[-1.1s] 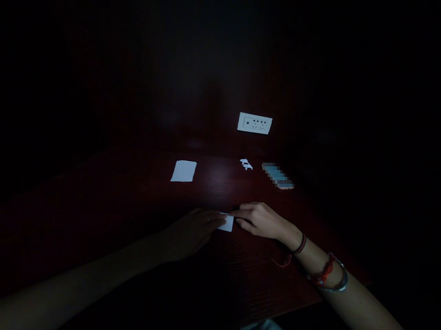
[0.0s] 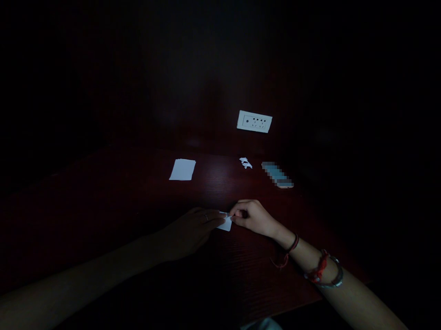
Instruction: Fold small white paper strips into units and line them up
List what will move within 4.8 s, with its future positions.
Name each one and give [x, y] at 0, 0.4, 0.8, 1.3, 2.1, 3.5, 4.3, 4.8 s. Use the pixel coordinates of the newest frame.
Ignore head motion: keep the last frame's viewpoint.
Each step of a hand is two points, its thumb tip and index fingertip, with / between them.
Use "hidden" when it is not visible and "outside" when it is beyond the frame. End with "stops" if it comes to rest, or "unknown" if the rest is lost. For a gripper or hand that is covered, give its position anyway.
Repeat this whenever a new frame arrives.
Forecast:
right hand: [234, 219]/[230, 219] [236, 221]/[230, 224] [236, 223]/[231, 226] [237, 224]/[231, 227] [240, 227]/[228, 227] [242, 218]/[232, 213] [235, 219]/[231, 221] [233, 216]/[233, 219]

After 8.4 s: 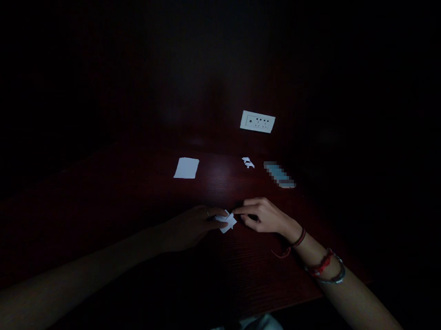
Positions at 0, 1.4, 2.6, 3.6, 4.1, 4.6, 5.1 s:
left hand: [206, 227]/[229, 225] [211, 230]/[232, 224] [210, 230]/[233, 225] [214, 233]/[234, 225] stops
right hand: [245, 217]/[233, 214] [240, 222]/[232, 217] [241, 219]/[240, 221] [237, 221]/[243, 223] [238, 221]/[243, 223] [237, 223]/[241, 224] [244, 224]/[229, 224]

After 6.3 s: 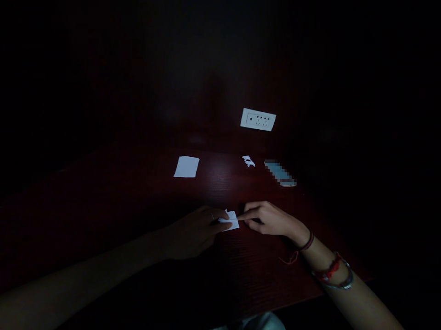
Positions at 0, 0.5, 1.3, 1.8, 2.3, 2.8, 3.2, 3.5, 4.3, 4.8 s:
left hand: [212, 235]/[234, 227] [211, 234]/[234, 223] [213, 232]/[234, 223] [213, 232]/[234, 223] [212, 232]/[233, 221] [213, 230]/[233, 218] [212, 233]/[232, 223] stops
right hand: [249, 222]/[235, 222] [240, 221]/[237, 219] [239, 219]/[233, 220] [236, 219]/[235, 220] [238, 221]/[233, 222] [238, 222]/[234, 223] [239, 220]/[235, 221] [238, 219]/[236, 219] [240, 223]/[239, 225] [244, 223]/[236, 224]

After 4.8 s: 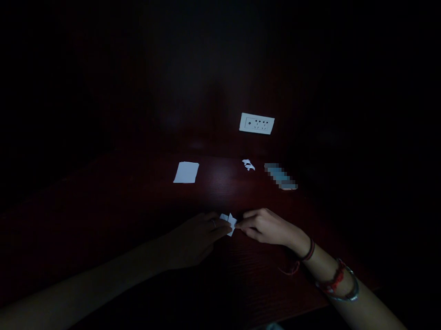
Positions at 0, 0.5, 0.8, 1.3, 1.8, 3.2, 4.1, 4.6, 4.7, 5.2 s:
left hand: [212, 242]/[234, 231] [210, 242]/[234, 230] [210, 242]/[234, 231] [211, 238]/[227, 226] [218, 238]/[226, 224] [216, 232]/[229, 224] [208, 239]/[228, 229] [210, 246]/[227, 231] stops
right hand: [244, 230]/[236, 231] [244, 230]/[233, 230] [245, 230]/[236, 233] [249, 222]/[237, 219] [242, 233]/[232, 222] [242, 227]/[231, 213] [234, 238]/[230, 233] [230, 240]/[227, 234] [229, 238]/[230, 234] [232, 240]/[229, 235]

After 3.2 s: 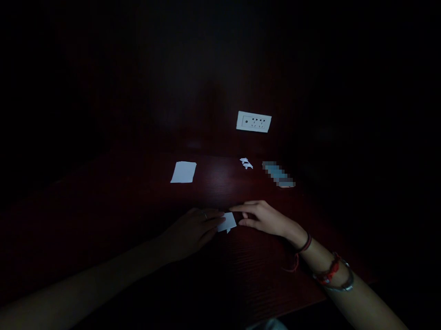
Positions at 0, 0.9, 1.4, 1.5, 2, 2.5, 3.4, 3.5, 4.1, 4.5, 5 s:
left hand: [215, 230]/[228, 221] [208, 237]/[227, 226] [210, 244]/[226, 228] [210, 245]/[225, 229] [209, 246]/[224, 230] [210, 244]/[226, 230] [207, 253]/[221, 232] [207, 255]/[222, 231] [207, 268]/[223, 227] [211, 264]/[225, 233] [213, 253]/[225, 230]
right hand: [241, 224]/[230, 210] [233, 234]/[229, 230] [229, 237]/[226, 231] [228, 235]/[229, 231] [231, 237]/[228, 232] [230, 231]/[228, 232] [231, 228]/[227, 233] [230, 227]/[229, 232] [233, 227]/[229, 230] [233, 226]/[231, 231] [232, 227]/[225, 233]

